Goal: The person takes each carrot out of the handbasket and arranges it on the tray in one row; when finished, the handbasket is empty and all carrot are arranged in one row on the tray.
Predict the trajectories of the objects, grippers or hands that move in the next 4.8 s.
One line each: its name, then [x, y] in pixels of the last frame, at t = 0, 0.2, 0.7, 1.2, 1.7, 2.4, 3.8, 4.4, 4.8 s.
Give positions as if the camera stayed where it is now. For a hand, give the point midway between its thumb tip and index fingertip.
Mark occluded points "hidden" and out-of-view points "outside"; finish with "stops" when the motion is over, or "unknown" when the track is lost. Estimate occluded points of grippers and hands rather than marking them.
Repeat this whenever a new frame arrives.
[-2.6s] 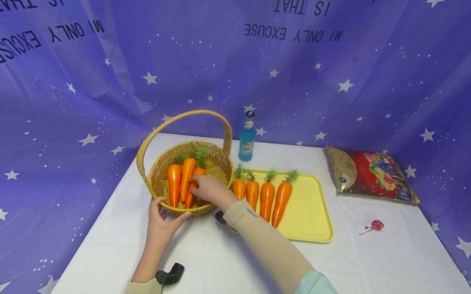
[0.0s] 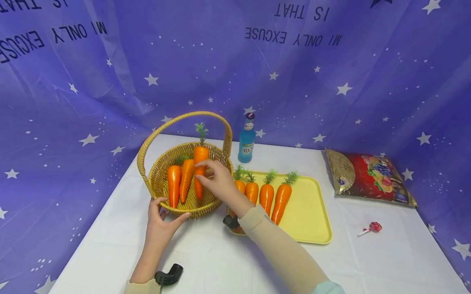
orange toy carrot: [200, 170] [205, 169] [220, 174] [246, 182] [281, 191] [299, 203] [290, 205] stops
right hand: [194, 172] [198, 173] [214, 182] [240, 187] [277, 193] [295, 203] [285, 206] stops

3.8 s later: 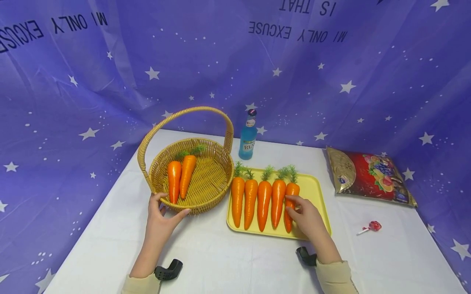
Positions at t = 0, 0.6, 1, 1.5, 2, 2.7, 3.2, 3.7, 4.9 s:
right hand: [286, 204] [285, 203] [285, 202] [287, 201] [292, 196] [266, 186] [244, 180] [220, 176] [193, 175]

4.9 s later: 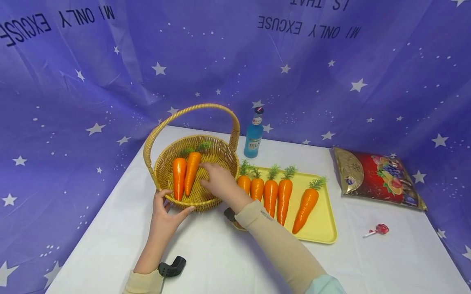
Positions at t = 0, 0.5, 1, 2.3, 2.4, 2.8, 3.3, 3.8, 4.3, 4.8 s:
orange toy carrot: [192, 171] [192, 171] [192, 171] [199, 170] [199, 170] [203, 167] [207, 162] [218, 170] [247, 190] [292, 198]
right hand: [198, 173] [190, 175] [185, 178] [192, 177] [193, 177] [197, 173] [203, 169] [216, 182] [245, 207] [289, 212]

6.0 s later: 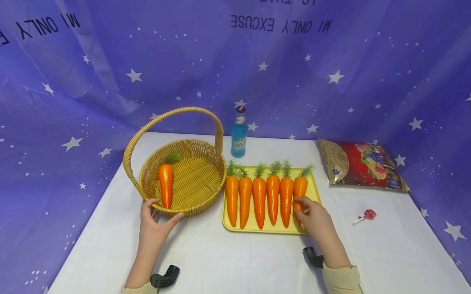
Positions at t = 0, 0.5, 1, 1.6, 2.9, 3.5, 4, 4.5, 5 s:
orange toy carrot: [300, 198] [299, 198] [311, 203] stops
orange toy carrot: [166, 184] [166, 184] [166, 184] [166, 184] [167, 184] [166, 184] [167, 183] [172, 182] [173, 175]
right hand: [295, 206] [297, 202] [270, 183] [207, 179] [161, 195] [159, 199] [160, 198] [166, 198] [170, 190]

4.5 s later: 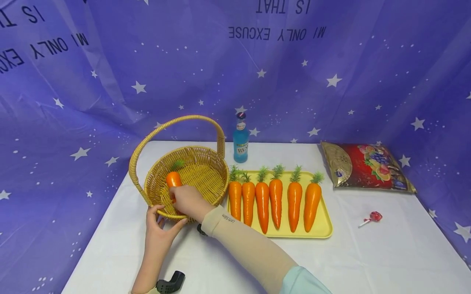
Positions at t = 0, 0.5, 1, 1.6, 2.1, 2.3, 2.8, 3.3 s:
orange toy carrot: [176, 188] [177, 180] [201, 185] [262, 196] [318, 198] [325, 202] [323, 202] [317, 201]
right hand: [170, 204] [174, 195] [202, 205] [261, 216] [313, 211] [320, 214] [318, 214] [312, 211]

